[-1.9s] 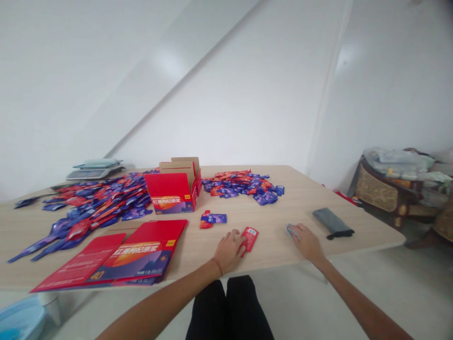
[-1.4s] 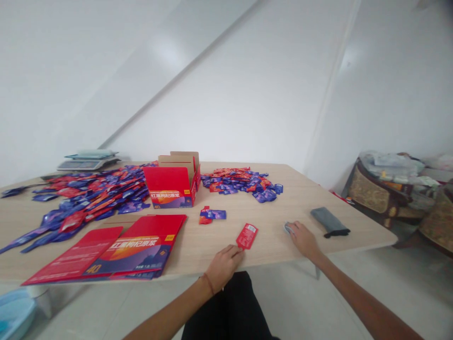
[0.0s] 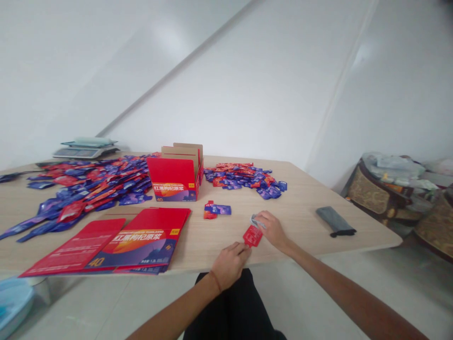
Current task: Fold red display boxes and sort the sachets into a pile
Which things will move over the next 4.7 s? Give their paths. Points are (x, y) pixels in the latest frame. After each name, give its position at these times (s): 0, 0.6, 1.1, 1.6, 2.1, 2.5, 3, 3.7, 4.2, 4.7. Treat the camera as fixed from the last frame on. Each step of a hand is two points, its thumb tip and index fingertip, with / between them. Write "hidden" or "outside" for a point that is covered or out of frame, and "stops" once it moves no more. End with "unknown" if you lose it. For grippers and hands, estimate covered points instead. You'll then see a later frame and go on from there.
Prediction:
small gray wiping cloth: (257, 222) (249, 229) (258, 223) (278, 219) (277, 217) (278, 218) (278, 218) (276, 219) (277, 216) (284, 218)
left hand: (245, 260)/(253, 254) (245, 259)/(254, 254) (246, 260)/(254, 254) (251, 261)/(255, 254) (245, 248)/(247, 241) (234, 246)/(236, 241) (216, 240)/(221, 234) (238, 227)/(240, 225) (280, 204)/(276, 200) unknown
right hand: (259, 224)/(253, 223) (250, 237)/(250, 238) (260, 222)/(258, 226) (281, 221)/(277, 218) (281, 221)/(276, 218) (281, 221)/(277, 217) (280, 222)/(277, 218) (280, 221)/(277, 218) (282, 220)/(278, 217) (290, 221)/(285, 219)

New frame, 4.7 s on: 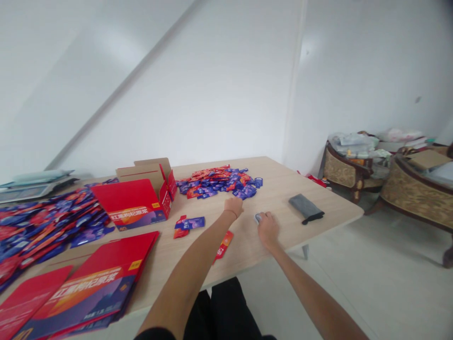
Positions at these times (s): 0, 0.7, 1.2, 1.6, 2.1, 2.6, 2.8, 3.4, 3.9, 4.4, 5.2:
small gray wiping cloth: (258, 218) (258, 219) (235, 222) (208, 257) (218, 240) (208, 258) (214, 251) (240, 216) (276, 221) stops
right hand: (263, 220)/(260, 218) (262, 221)/(260, 219) (241, 227)/(234, 225) (211, 260)/(208, 262) (221, 245)/(219, 246) (212, 261)/(211, 263) (215, 256)/(215, 257) (243, 218)/(238, 216) (280, 222)/(275, 220) stops

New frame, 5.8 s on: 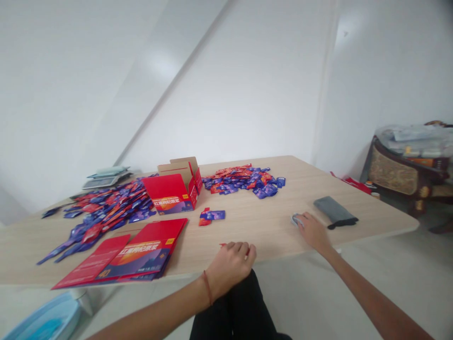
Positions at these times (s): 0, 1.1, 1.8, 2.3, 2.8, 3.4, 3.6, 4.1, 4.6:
red sachet: (223, 245) (203, 228) (215, 212) stops
left hand: (248, 256)/(252, 249) (200, 247)/(202, 247) (209, 215)/(214, 214) (223, 238)/(230, 233) (232, 263)/(241, 249) (231, 262)/(241, 248) (231, 260)/(241, 247) (249, 206)/(253, 200) (250, 192)/(254, 188)

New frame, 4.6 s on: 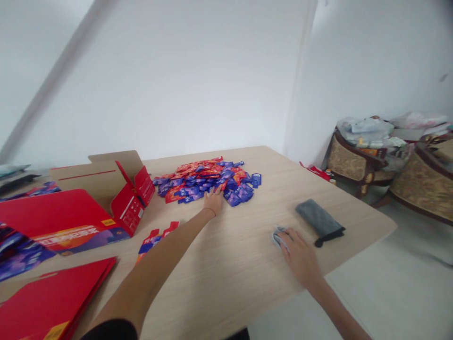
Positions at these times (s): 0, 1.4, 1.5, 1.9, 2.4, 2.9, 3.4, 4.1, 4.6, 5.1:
small gray wiping cloth: (278, 237) (281, 239) (280, 238) (281, 239) (276, 241) (191, 304) (211, 258) (191, 295) (206, 266) (226, 243)
red sachet: (220, 189) (205, 282) (204, 285) (197, 295) (196, 295) (198, 282) (196, 296) (189, 298) (191, 304) (193, 299)
left hand: (220, 200)/(226, 194) (201, 267)/(207, 257) (199, 268)/(207, 257) outside outside/(201, 336) outside/(204, 332) outside/(202, 335) outside stops
right hand: (284, 243)/(277, 237) (284, 244)/(278, 237) (284, 243)/(279, 237) (284, 244)/(279, 237) (275, 243)/(270, 236) (197, 311)/(190, 314) (215, 258)/(210, 259) (196, 296)/(192, 300) (209, 272)/(206, 270) (223, 246)/(220, 241)

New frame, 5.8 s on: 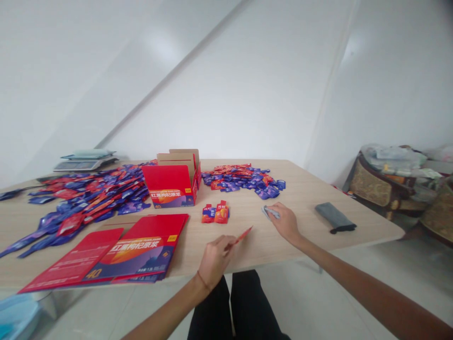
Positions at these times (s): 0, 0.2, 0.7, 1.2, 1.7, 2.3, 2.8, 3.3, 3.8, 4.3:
small gray wiping cloth: (271, 212) (268, 212) (254, 221) (248, 227) (237, 241) (250, 223) (236, 238) (237, 237) (242, 230) (248, 225)
red sachet: (242, 236) (241, 234) (244, 238) (243, 240) (248, 231) (243, 239) (238, 246) (238, 248) (241, 242) (243, 240)
left hand: (233, 247)/(236, 245) (232, 243)/(227, 238) (235, 249)/(236, 247) (236, 257)/(240, 257) stops
right hand: (269, 211)/(266, 211) (266, 211)/(262, 211) (254, 221)/(249, 222) (250, 229)/(243, 227) (239, 246)/(238, 247) (252, 225)/(250, 228) (238, 242)/(237, 243) (239, 242)/(238, 242) (245, 234)/(242, 235) (250, 228)/(247, 228)

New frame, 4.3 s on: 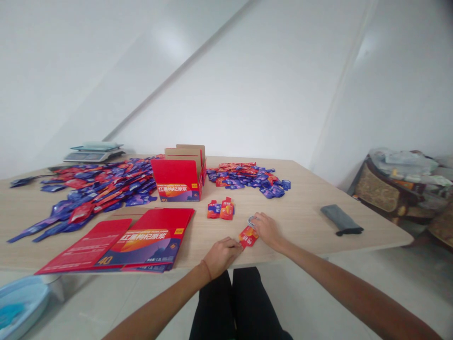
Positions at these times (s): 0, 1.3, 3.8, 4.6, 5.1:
small gray wiping cloth: (253, 222) (290, 224) stops
red sachet: (248, 236) (252, 232) (237, 204) stops
left hand: (241, 253)/(244, 256) (252, 244)/(246, 230) (238, 200)/(240, 190) (266, 249)/(274, 239) (265, 250)/(272, 239)
right hand: (255, 225)/(252, 225) (292, 224)/(288, 222) stops

